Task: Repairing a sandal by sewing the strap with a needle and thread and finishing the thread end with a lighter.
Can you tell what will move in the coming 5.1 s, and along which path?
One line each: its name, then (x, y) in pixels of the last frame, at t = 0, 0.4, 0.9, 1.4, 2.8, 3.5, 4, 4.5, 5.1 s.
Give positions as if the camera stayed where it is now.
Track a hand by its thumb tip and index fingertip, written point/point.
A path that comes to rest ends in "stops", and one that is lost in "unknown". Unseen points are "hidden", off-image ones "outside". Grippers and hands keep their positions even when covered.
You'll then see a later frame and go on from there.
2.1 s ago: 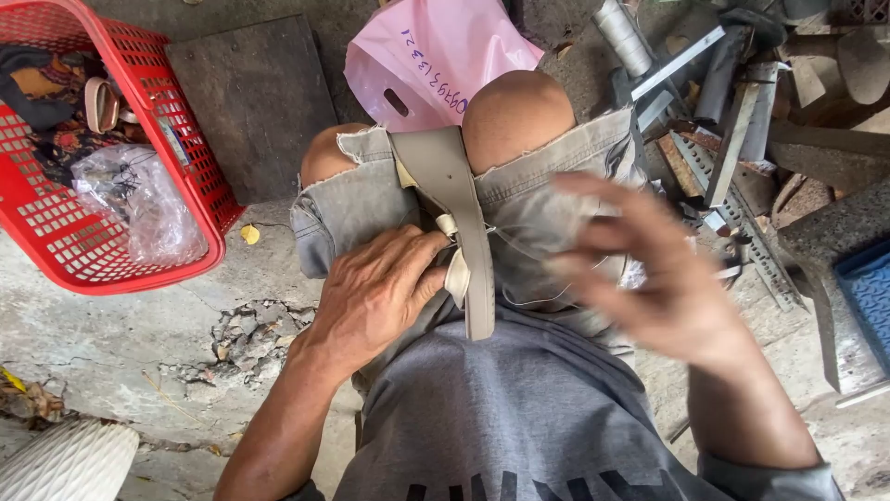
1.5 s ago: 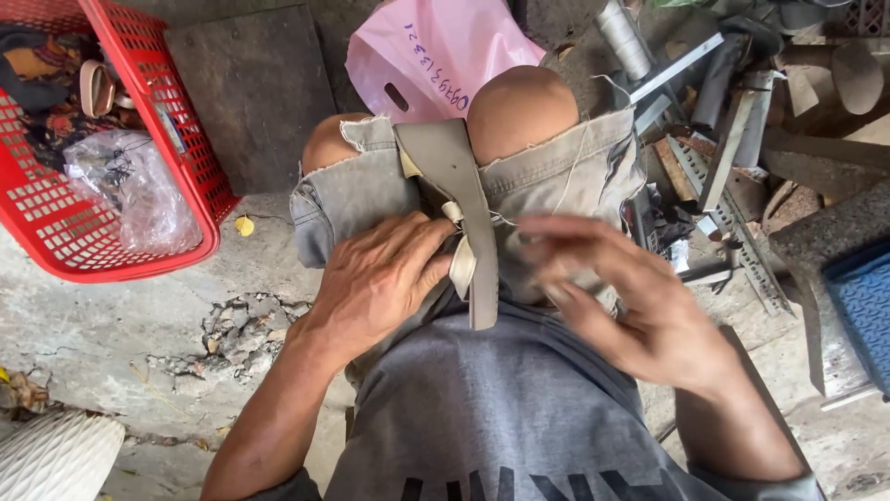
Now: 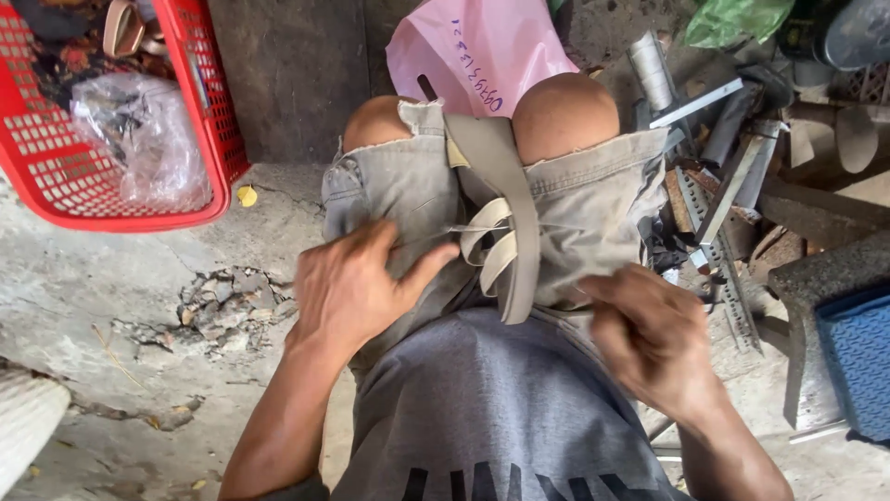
grey wedge sandal with cream straps: (503, 216) (503, 216) (512, 197) (503, 199) (503, 199) (522, 198) (521, 189) (524, 188) (557, 194)
sewing awl needle: (414, 241) (449, 235) (467, 226) (496, 248) hidden (464, 240) (567, 215) (567, 212) (521, 215)
white sewing thread: (480, 230) (488, 215) (495, 203) (552, 274) (480, 240) hidden hidden hidden (637, 247)
left hand: (453, 256)/(386, 265) (456, 237)/(472, 209) (465, 234)/(470, 225) (480, 215)/(458, 245) (401, 313)/(423, 317) (431, 307)/(434, 253) (527, 264)/(552, 226) (530, 260)/(556, 219) (479, 225)/(522, 214)
right hand: (604, 307)/(581, 304) (498, 344)/(553, 235) (510, 303)/(554, 235) (640, 214)/(670, 181) (730, 434)/(684, 433) (563, 266)/(586, 248) (613, 245)/(590, 230) (613, 245)/(587, 226) (529, 279)/(585, 208)

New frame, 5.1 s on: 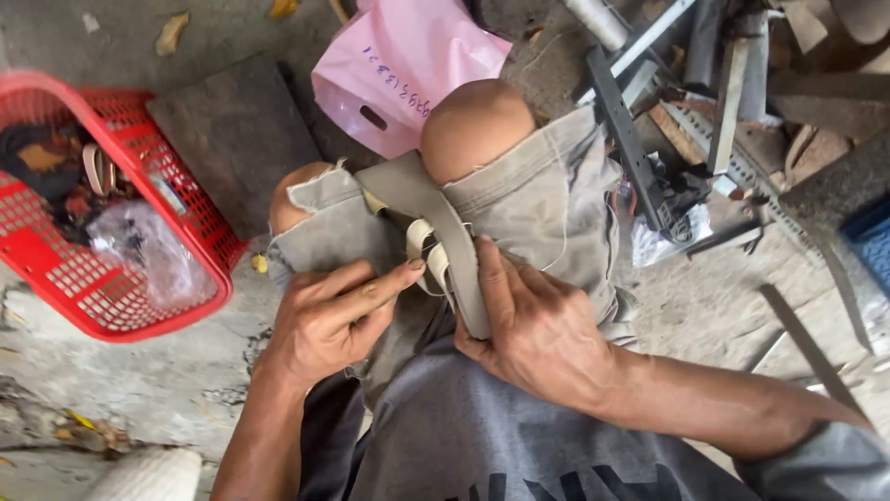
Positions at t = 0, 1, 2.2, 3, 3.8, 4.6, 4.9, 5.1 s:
grey wedge sandal with cream straps: (438, 237) (423, 244) (424, 262) (408, 278) (408, 278) (414, 265) (421, 251) (431, 243)
sewing awl needle: (421, 260) (401, 273) (399, 285) (346, 292) (394, 319) (398, 297) (414, 264) (414, 260)
white sewing thread: (553, 253) (553, 253) (457, 277) (345, 308) (658, 259) (358, 261) stops
left hand: (388, 280)/(415, 263) (399, 286)/(397, 269) (431, 317)/(385, 290) (357, 305)/(361, 282) (396, 339)/(409, 342) (391, 354)/(389, 298) (396, 313)/(406, 262) (392, 300)/(409, 256)
right hand: (459, 312)/(483, 233) (452, 365)/(463, 255) (489, 299)/(470, 254) (629, 447)/(597, 468) outside/(880, 305) (471, 309)/(526, 324) (487, 275)/(521, 302) (497, 266)/(534, 296)

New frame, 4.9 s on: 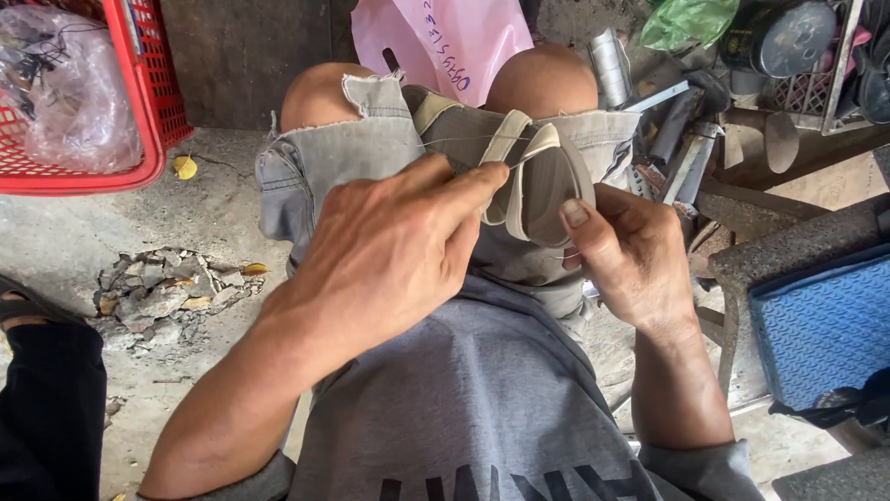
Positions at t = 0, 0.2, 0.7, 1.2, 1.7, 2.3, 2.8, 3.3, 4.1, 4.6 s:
grey wedge sandal with cream straps: (508, 164) (517, 162) (515, 155) (502, 165) (489, 175) (490, 179) (476, 188) (474, 195) (464, 163) (483, 185)
sewing awl needle: (516, 166) (524, 159) (522, 161) (509, 181) (462, 192) (482, 192) (440, 208) (385, 227) (428, 243) (465, 213)
white sewing thread: (466, 139) (466, 139) (466, 139) (466, 139) (466, 139) (586, 202) (524, 210) (520, 245) (522, 221) (508, 218)
left hand: (478, 210)/(497, 166) (489, 191)/(509, 158) (485, 199)/(510, 161) (459, 200)/(508, 174) (458, 202)/(460, 185) (481, 213)/(465, 198) (457, 236)/(400, 208) (431, 259)/(361, 242) (413, 237)/(392, 259) (456, 206)/(466, 190)
right hand: (569, 205)/(573, 248) (580, 200)/(586, 246) (567, 216)/(570, 231) (500, 235)/(551, 173) (508, 261)/(540, 181) (567, 234)/(557, 214) (528, 230)/(551, 164) (543, 277)/(522, 279) (451, 243)/(459, 235) (505, 276)/(515, 253)

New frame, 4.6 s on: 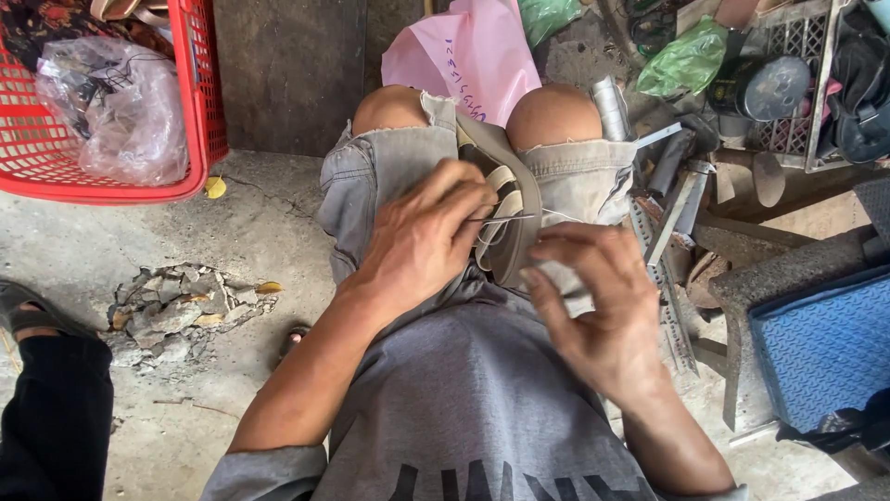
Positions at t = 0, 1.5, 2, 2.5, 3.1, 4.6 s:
grey wedge sandal with cream straps: (506, 195) (493, 180) (507, 188) stops
sewing awl needle: (489, 220) (448, 179) hidden hidden (454, 223) (479, 246)
white sewing thread: (535, 214) (480, 245) (510, 251) (497, 239) (497, 226) (516, 214)
left hand: (481, 213)/(492, 199) (491, 209)/(487, 228) (464, 209)/(479, 209) (479, 235)/(500, 241) (498, 255)/(509, 248) (491, 242)/(512, 217)
right hand: (528, 272)/(537, 250) (502, 263)/(499, 220) (504, 255)/(511, 249) (514, 255)/(511, 230) (477, 313)/(487, 288) (735, 312)/(726, 338)

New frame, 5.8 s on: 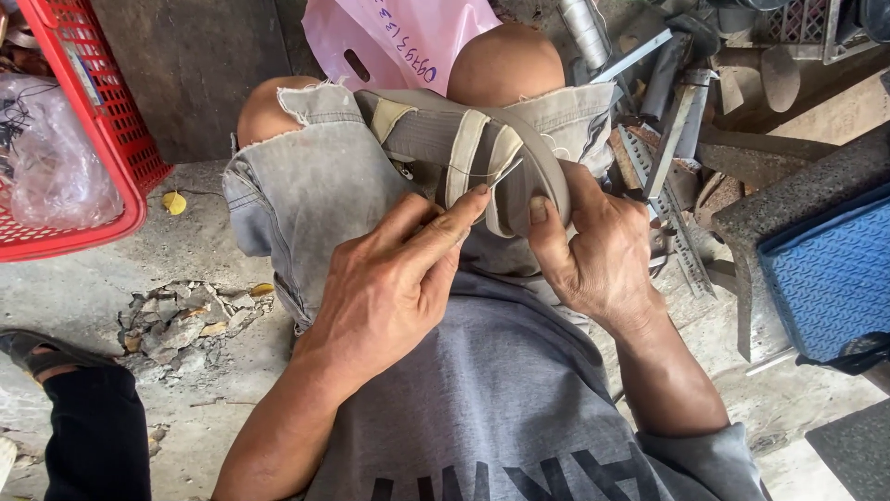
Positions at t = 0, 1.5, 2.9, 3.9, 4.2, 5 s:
grey wedge sandal with cream straps: (470, 156) (464, 184) (448, 193) (459, 183) (461, 177) (458, 184)
sewing awl needle: (502, 175) (459, 196) (351, 254) (451, 258) (448, 246) (432, 272)
white sewing thread: (466, 170) (466, 170) (424, 234) (509, 214) (514, 212) hidden
left hand: (455, 234)/(486, 190) (423, 225)/(436, 215) (409, 273)/(318, 277) (436, 223)/(422, 188) (432, 232)/(435, 237) (449, 283)/(464, 292)
right hand: (538, 204)/(550, 197) (612, 174)/(620, 167) (570, 279)/(541, 288) (463, 299)/(518, 219) (467, 302)/(518, 211) (477, 291)/(558, 251)

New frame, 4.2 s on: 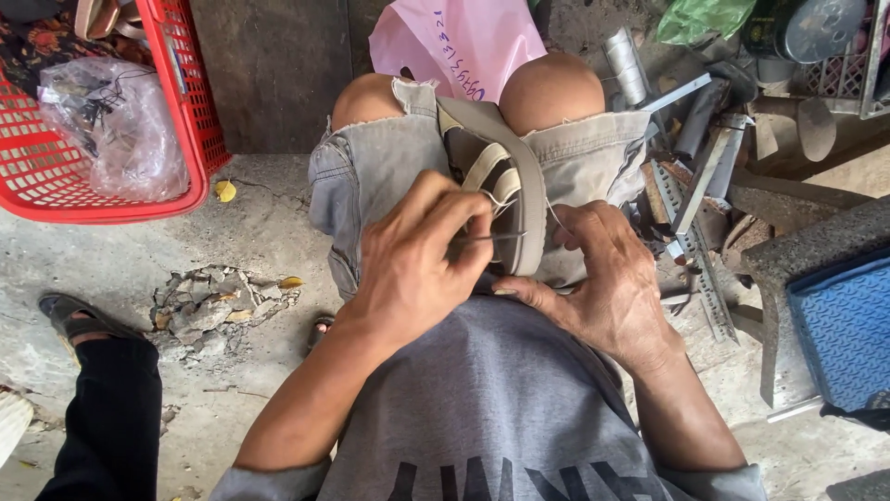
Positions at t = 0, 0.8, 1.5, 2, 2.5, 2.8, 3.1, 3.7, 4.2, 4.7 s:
grey wedge sandal with cream straps: (506, 178) (503, 185) (532, 178) (501, 169) (504, 155) (490, 157) (495, 177) (487, 181) (504, 190) (510, 191)
sewing awl needle: (489, 238) (475, 258) hidden hidden hidden hidden outside outside outside outside
left hand: (476, 224)/(480, 228) (491, 268)/(502, 279) (405, 192)/(369, 137) (380, 154)/(382, 109) (403, 143)/(404, 116) (386, 142)/(394, 120) outside outside outside outside
right hand: (499, 295)/(555, 215) (509, 286)/(590, 256) (633, 238)/(625, 256) (636, 210)/(615, 231) (648, 184)/(659, 126) (612, 155)/(609, 128) (628, 173)/(624, 160) (625, 169)/(622, 168) (637, 154)/(625, 164) (633, 160)/(621, 156)

